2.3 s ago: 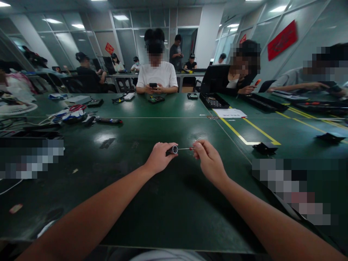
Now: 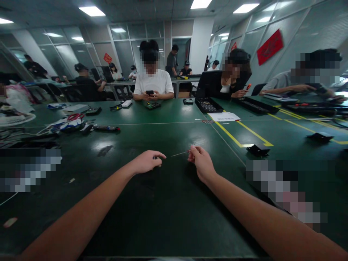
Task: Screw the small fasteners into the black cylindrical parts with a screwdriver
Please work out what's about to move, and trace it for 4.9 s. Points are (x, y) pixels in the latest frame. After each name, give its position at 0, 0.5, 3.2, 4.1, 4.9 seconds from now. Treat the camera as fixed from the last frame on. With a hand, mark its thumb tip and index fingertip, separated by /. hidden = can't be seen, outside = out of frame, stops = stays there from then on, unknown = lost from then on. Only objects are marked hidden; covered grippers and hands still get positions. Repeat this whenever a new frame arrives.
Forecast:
small red-handled screwdriver: (187, 152) (187, 151) (186, 151) (186, 151) (190, 140)
black cylindrical part with silver rim: (155, 158) (91, 159) (32, 184) (34, 182) (150, 152)
left hand: (162, 161)/(165, 160) (99, 149)/(101, 148) (36, 180)/(40, 174) (37, 179)/(43, 172) (153, 152)/(159, 152)
right hand: (190, 145)/(190, 150) (188, 144)/(190, 149) (186, 144)/(188, 150) (186, 144)/(189, 150) (192, 137)/(193, 139)

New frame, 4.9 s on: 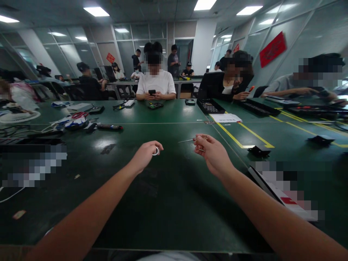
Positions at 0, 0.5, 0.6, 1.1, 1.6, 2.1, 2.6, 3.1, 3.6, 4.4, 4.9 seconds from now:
small red-handled screwdriver: (193, 140) (189, 150) (188, 151) (187, 152) (187, 155) (187, 156) (187, 156) (187, 157) (187, 158) (187, 154) (191, 153)
black cylindrical part with silver rim: (154, 151) (169, 157) stops
left hand: (156, 150)/(162, 151) (172, 161)/(175, 155) (173, 161)/(175, 154) (172, 161)/(174, 153) stops
right hand: (195, 136)/(196, 139) (193, 145)/(191, 147) (192, 146)/(190, 148) (189, 151)/(187, 150) (193, 151)/(187, 149) (188, 154)/(184, 149) (188, 154)/(185, 146) (189, 153)/(184, 148) (189, 153)/(185, 148) (188, 152)/(189, 152) (196, 144)/(195, 150)

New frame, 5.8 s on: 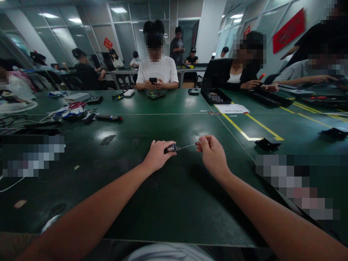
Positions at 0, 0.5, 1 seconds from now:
small round end cap: (178, 148) (182, 153) (182, 153)
left hand: (175, 153)/(176, 144) (172, 149)/(172, 140) (184, 156)/(182, 151)

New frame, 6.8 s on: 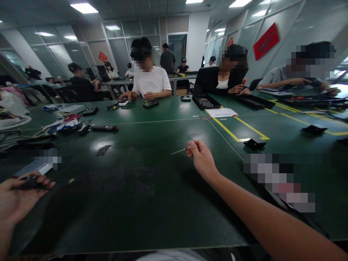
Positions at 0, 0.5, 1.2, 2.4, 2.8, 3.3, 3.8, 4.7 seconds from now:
black cylindrical part with silver rim: (29, 183) (77, 163) (158, 150) (164, 154) stops
small round end cap: hidden hidden (160, 149) (168, 153) stops
left hand: (35, 178)/(38, 176) (80, 161)/(84, 158) (161, 154)/(163, 150) (169, 158)/(170, 150) stops
right hand: (190, 142)/(188, 146) (189, 143)/(187, 147) (184, 146)/(185, 151) (185, 145)/(184, 145) (184, 147)/(184, 147) (186, 147)/(182, 148) (186, 148)/(181, 147) (183, 152)/(181, 147)

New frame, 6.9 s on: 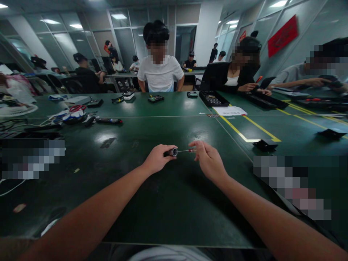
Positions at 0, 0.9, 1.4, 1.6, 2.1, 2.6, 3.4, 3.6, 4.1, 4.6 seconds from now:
right hand: (196, 142)/(188, 146) (193, 142)/(193, 143) (199, 137)/(197, 143) (197, 139)/(195, 142) (199, 140)/(192, 144) (198, 143)/(193, 142) (199, 137)/(196, 143) (200, 137)/(198, 145) (197, 139)/(194, 142) (196, 143)/(191, 143)

